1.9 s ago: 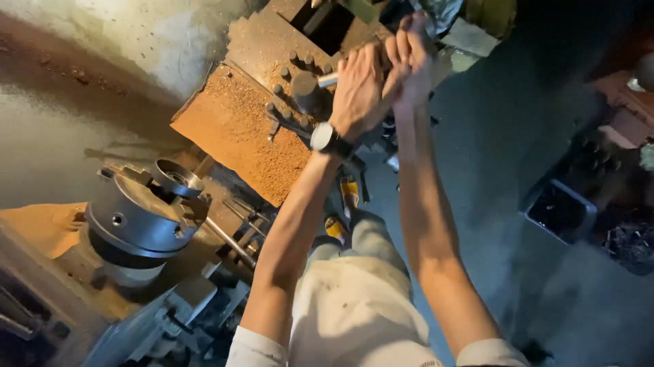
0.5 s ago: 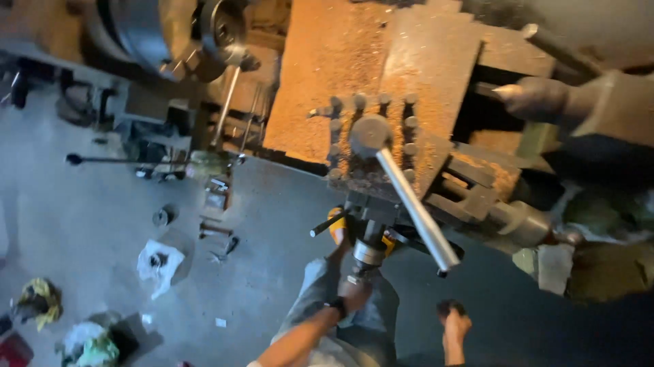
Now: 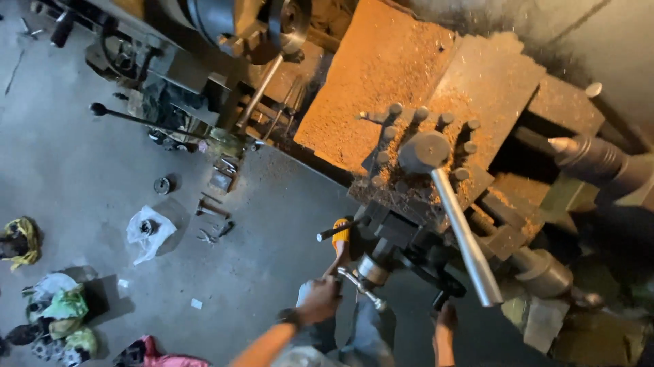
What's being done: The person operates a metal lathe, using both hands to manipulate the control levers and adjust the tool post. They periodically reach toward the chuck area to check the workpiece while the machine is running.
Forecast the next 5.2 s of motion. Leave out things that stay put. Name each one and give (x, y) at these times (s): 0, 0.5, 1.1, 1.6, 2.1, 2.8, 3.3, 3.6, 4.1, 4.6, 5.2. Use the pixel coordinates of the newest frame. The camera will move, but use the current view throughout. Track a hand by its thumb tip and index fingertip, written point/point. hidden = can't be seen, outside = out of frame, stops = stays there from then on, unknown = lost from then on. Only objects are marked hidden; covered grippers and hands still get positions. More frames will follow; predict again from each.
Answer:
chrome cross-slide crank with black grip: (361, 286) (355, 293) (359, 295) (355, 291) (349, 280) (335, 273) (326, 260) (310, 259) (300, 257) stops
black carriage handwheel: (433, 273) (430, 272) (435, 273) (432, 273) (419, 262) (403, 247) (394, 238) (383, 241) (365, 230) (360, 225) (367, 234)
small black spindle switch lever: (149, 59) (149, 59) (149, 59) (149, 59) (149, 59) (149, 59) (149, 59) (149, 59) (149, 59) (134, 61) (149, 64)
left hand: (341, 302)/(340, 304) (352, 327)/(350, 308) (355, 324)/(349, 306) (357, 304)/(350, 285) (362, 312)/(357, 301) (341, 300)/(334, 284) (310, 269)/(306, 257) (293, 274)/(286, 270) (185, 162)/(182, 154) (135, 67)/(136, 77) (312, 274)/(303, 262)
right hand: (451, 304)/(447, 300) (452, 304)/(448, 302) (444, 299)/(441, 296) (393, 276)/(390, 280) (391, 283)/(391, 276) (387, 280)/(380, 285) (376, 270)/(370, 275) (390, 276)/(389, 281) (379, 269)/(380, 279) (329, 240)/(329, 252) (370, 254)/(370, 262)

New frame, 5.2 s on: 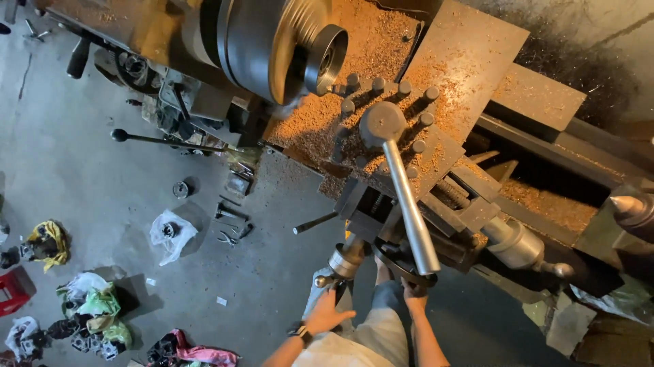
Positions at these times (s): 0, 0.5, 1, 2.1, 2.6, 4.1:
left hand: (354, 310)/(341, 294) (310, 287)/(307, 293) (334, 268)/(343, 273) (364, 281)/(344, 270) (364, 279)/(344, 267) (185, 118)/(159, 107)
right hand: (404, 276)/(404, 282) (405, 279)/(409, 277) (411, 283)/(409, 289) (425, 274)/(431, 281) (427, 279)/(437, 286) (365, 258)/(360, 264)

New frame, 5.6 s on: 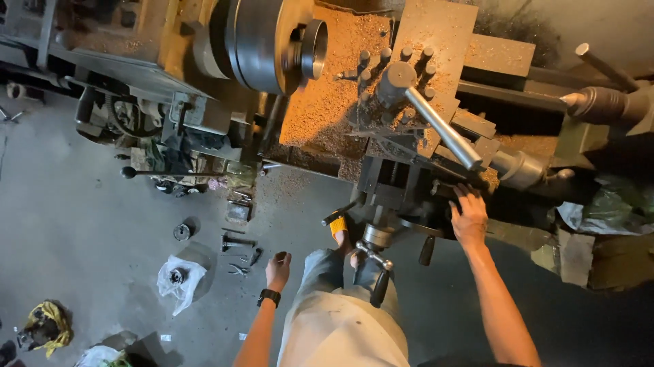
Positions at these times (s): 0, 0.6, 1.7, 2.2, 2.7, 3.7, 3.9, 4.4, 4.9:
round steel lathe chuck: (268, 44) (268, 44) outside outside (264, 29) (259, 19) (264, 22) (284, 40) (284, 40)
short hollow metal cylinder: (450, 192) (450, 190) (467, 206) (435, 293) (343, 27) (326, 86) (319, 197) (414, 269) (457, 198)
left hand: (289, 253)/(284, 253) (259, 184)/(257, 180) (291, 36)/outside (257, 78)/(241, 53) (239, 63)/(247, 56) (208, 75)/(221, 64) (222, 81)/(236, 72) (271, 169)/(276, 171) (194, 135)/(192, 133)
right hand: (449, 199)/(455, 193) (446, 199)/(455, 186) (451, 199)/(454, 201) (429, 263)/(434, 257) outside (243, 20)/(246, 19) (272, 143)/(280, 148) (419, 253)/(418, 254) (448, 202)/(455, 191)

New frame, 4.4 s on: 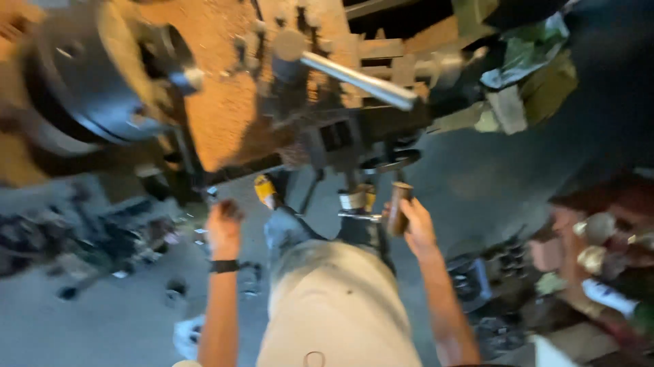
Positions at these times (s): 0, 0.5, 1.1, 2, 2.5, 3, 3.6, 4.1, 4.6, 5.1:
chrome cross-slide crank with black grip: (362, 215) (362, 215) (362, 215) (358, 217) (358, 219) (356, 220) stops
small black spindle switch lever: (83, 211) (88, 212) (85, 203) (106, 193) stops
short hollow metal cylinder: (400, 208) (405, 115) stops
left hand: (214, 202)/(220, 200) (104, 225)/(101, 225) (90, 207)/(98, 219) (387, 211)/(353, 216) (388, 210)/(354, 217) (384, 216)/(349, 217) (353, 219)/(345, 219) (356, 214)/(347, 219) (369, 220)/(361, 226) (367, 197)/(364, 192)
right hand: (398, 199)/(398, 200) (396, 133)/(396, 120) (410, 167)/(404, 161) (366, 179)/(373, 181) (398, 186)/(395, 186) (377, 170)/(383, 167) (393, 170)/(397, 169) (407, 170)/(409, 174) (417, 171)/(419, 172) (409, 151)/(413, 149)

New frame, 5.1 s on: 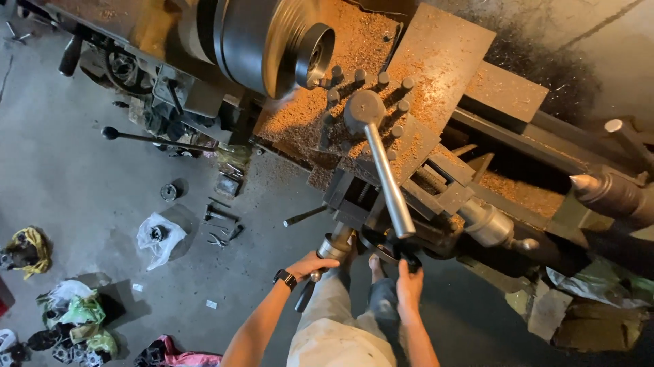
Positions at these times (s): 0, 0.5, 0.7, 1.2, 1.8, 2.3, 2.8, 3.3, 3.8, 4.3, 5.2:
small black spindle switch lever: (175, 98) (175, 98) (175, 98) (175, 98) (175, 98) (175, 98) (175, 98) (171, 92) (167, 86) stops
left hand: (338, 264)/(341, 258) (344, 265)/(335, 267) (348, 264)/(332, 258) (350, 264)/(330, 255) (352, 266)/(331, 256) (352, 267)/(333, 256) (355, 266)/(331, 252) (181, 102)/(161, 98) (163, 99)/(168, 77) (165, 103)/(167, 83) (164, 106)/(166, 81)
right hand: (406, 263)/(413, 264) (405, 261)/(419, 265) (406, 263)/(417, 266) (406, 262)/(416, 267) (402, 265)/(409, 262) (409, 258)/(407, 256) (414, 253)/(411, 249) (361, 275)/(370, 263) (437, 281)/(441, 276) (411, 240)/(417, 235) (414, 237)/(417, 232)

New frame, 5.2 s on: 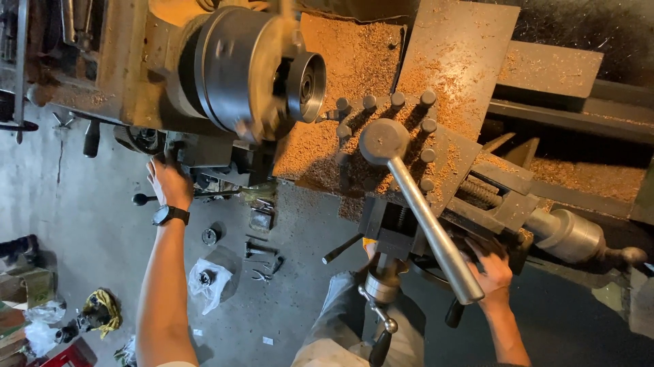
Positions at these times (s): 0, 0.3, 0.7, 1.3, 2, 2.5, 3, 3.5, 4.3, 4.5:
round steel lathe chuck: (248, 73) (248, 73) (248, 73) (242, 74) (194, 46) (262, 69) (281, 77) (259, 69) (243, 68) (243, 68)
short hollow metal cylinder: (482, 243) (483, 240) (474, 247) (434, 366) (249, 159) outside outside (286, 260) (485, 250) (491, 253)
left hand: (174, 174)/(170, 149) (177, 176)/(172, 155) (214, 150)/(204, 146) (247, 15)/(238, 11) (207, 139)/(193, 121) (233, 103)/(238, 92) (237, 111)/(256, 110) (246, 129)/(249, 128) (175, 171)/(168, 172) (170, 172)/(169, 178)
right hand: (470, 259)/(472, 251) (470, 259)/(474, 256) (455, 253)/(481, 248) outside/(443, 361) (189, 160)/(223, 144) outside (176, 15)/outside (273, 225)/(276, 234) (469, 263)/(468, 243) (462, 270)/(465, 255)

